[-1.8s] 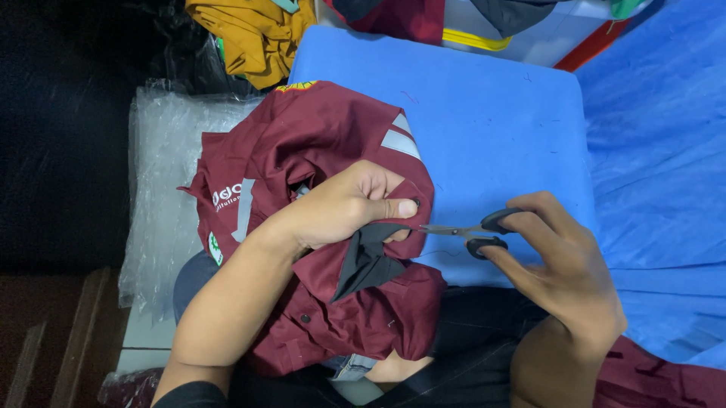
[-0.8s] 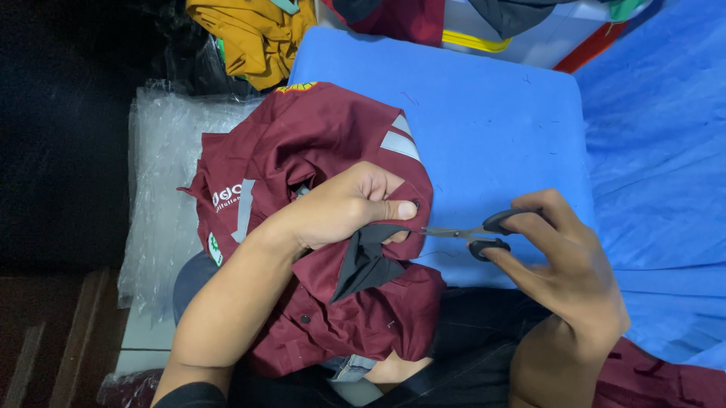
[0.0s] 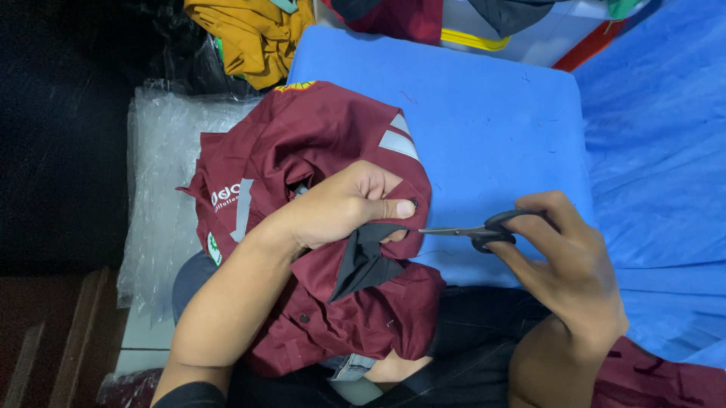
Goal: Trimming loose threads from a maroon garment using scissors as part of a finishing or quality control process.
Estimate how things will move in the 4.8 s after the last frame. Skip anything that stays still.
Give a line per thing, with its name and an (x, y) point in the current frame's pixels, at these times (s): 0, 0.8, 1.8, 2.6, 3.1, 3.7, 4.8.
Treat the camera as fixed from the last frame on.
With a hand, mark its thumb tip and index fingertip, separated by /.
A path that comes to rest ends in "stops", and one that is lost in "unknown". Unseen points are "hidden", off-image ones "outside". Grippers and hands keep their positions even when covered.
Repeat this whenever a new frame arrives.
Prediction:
small black-handled scissors: (474, 232) (470, 234) (490, 227) (467, 234) (461, 234) (469, 229) (452, 223)
left hand: (418, 209)/(391, 226) (418, 208)/(393, 227) (415, 212)/(415, 206) (406, 201)/(411, 202) (406, 200)/(412, 201) (405, 192)/(416, 186) (400, 185)/(407, 185)
right hand: (491, 241)/(503, 228) (484, 251)/(499, 230) (480, 247)/(513, 227) (464, 250)/(497, 236) (460, 248)/(494, 237) (466, 240)/(502, 237) (458, 239)/(491, 231)

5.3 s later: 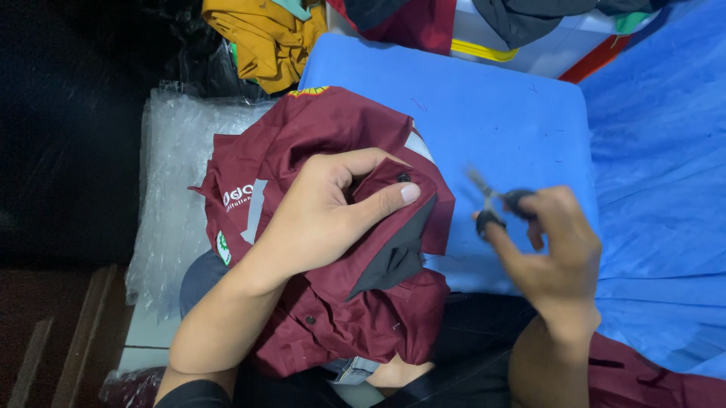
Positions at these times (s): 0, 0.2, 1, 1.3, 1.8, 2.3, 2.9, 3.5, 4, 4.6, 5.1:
maroon work shirt with reflective stripes: (330, 230) (330, 230) (335, 229) (336, 231) (332, 230) (333, 230) (333, 231) (342, 232) stops
small black-handled scissors: (495, 201) (496, 176) (499, 180) (480, 212) (470, 222) (482, 205) (491, 163) stops
left hand: (417, 188)/(421, 190) (418, 188)/(421, 191) (424, 196)/(426, 203) (425, 195)/(426, 201) (419, 195)/(424, 197) (418, 194)/(416, 208) (419, 220)/(424, 199) (410, 199)/(418, 191) (419, 231)/(398, 225) (422, 193)/(412, 186) (441, 211)/(428, 198)
right hand: (486, 214)/(515, 214) (501, 190)/(515, 172) (503, 201)/(515, 178) (482, 234)/(500, 211) (464, 239)/(495, 220) (481, 217)/(503, 205) (456, 264)/(453, 198) (560, 221)/(536, 200) (639, 181)/(627, 192) (530, 240)/(496, 208) (586, 203)/(608, 253)

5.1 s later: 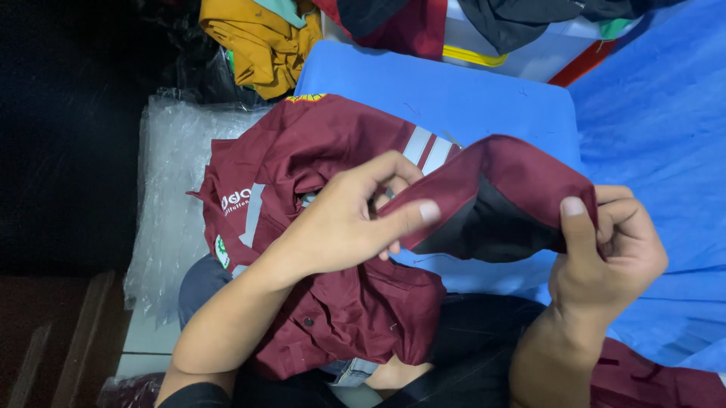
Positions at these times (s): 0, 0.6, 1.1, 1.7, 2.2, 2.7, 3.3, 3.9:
maroon work shirt with reflective stripes: (340, 233) (343, 232) (343, 234) (340, 236) (337, 233) (341, 233) (352, 233) (357, 238)
left hand: (434, 210)/(421, 198) (376, 192)/(371, 174) (420, 203)/(415, 157) (405, 214)/(412, 210) (437, 225)/(431, 224) (422, 216)/(436, 215) (407, 181)/(415, 163) (314, 123)/(315, 110)
right hand: (573, 202)/(596, 249) (574, 209)/(587, 215) (595, 193)/(583, 214) (622, 168)/(596, 183) (462, 291)/(512, 288) (467, 250)/(479, 250) (681, 230)/(676, 231) (521, 202)/(514, 198)

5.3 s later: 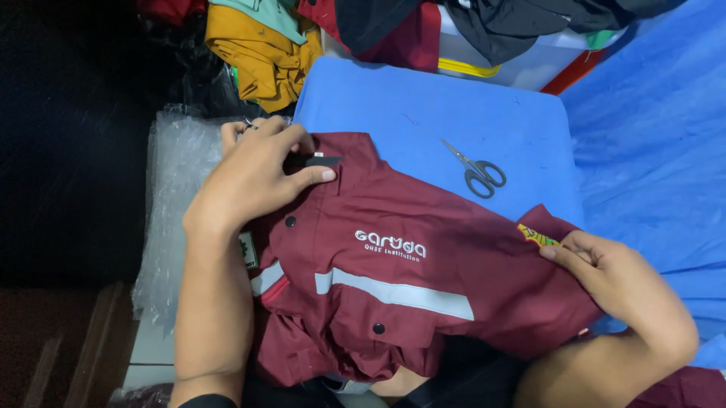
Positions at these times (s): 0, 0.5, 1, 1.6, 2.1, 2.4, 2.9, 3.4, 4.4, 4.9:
left hand: (335, 172)/(308, 161) (378, 167)/(359, 169) (373, 173)/(340, 192) (385, 183)/(406, 149) (377, 177)/(390, 178) (414, 196)/(410, 185) (434, 214)/(442, 212) (429, 218)/(436, 218) (438, 215)/(444, 208) (441, 214)/(447, 209)
right hand: (543, 247)/(575, 280) (467, 205)/(470, 196) (488, 219)/(515, 223) (487, 221)/(519, 236) (505, 227)/(521, 237) (456, 229)/(476, 221) (449, 213)/(455, 209) (448, 213)/(450, 209) (454, 214)/(455, 202) (457, 213)/(451, 209)

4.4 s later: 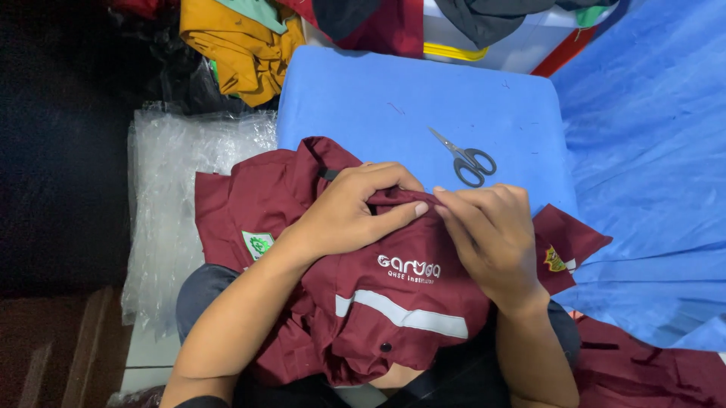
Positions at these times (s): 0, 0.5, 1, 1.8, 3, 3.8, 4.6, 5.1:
left hand: (422, 208)/(428, 200) (425, 207)/(431, 202) (422, 198)/(425, 197) (400, 176)/(401, 177) (416, 215)/(408, 215) (421, 198)/(420, 194) (427, 212)/(422, 202) (381, 175)/(374, 179)
right hand: (440, 205)/(440, 193) (443, 205)/(436, 201) (444, 206)/(438, 203) (483, 195)/(471, 190) (508, 198)/(501, 202) (427, 210)/(428, 207) (450, 200)/(462, 203) (502, 240)/(511, 231)

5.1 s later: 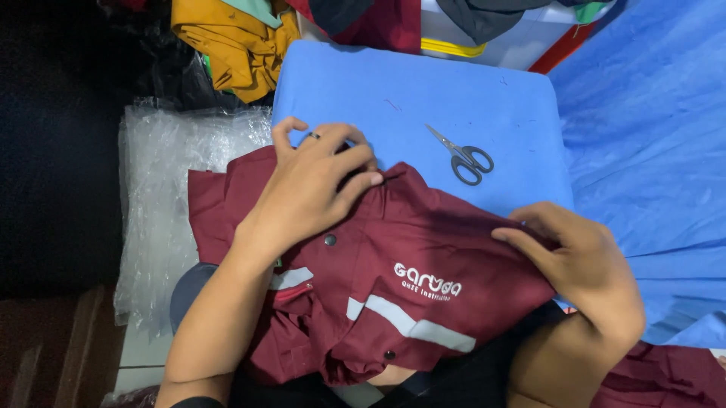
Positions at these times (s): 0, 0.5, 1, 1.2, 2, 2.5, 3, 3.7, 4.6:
maroon work shirt with reflective stripes: (363, 263) (364, 263) (377, 249) (378, 251) (382, 258) (383, 266) (390, 266) (391, 262) (385, 263)
left hand: (378, 173)/(370, 177) (384, 171)/(380, 163) (374, 164)/(370, 169) (387, 188)/(386, 158) (381, 198)/(342, 180) (368, 199)/(368, 167) (361, 191)/(377, 168) (379, 196)/(373, 174) (370, 170)/(371, 179)
right hand: (500, 238)/(508, 229) (415, 216)/(439, 194) (518, 192)/(525, 195) (512, 192)/(529, 181) (516, 191)/(536, 235) (469, 214)/(478, 192) (487, 200)/(518, 195) (470, 200)/(486, 188) (478, 197)/(489, 190)

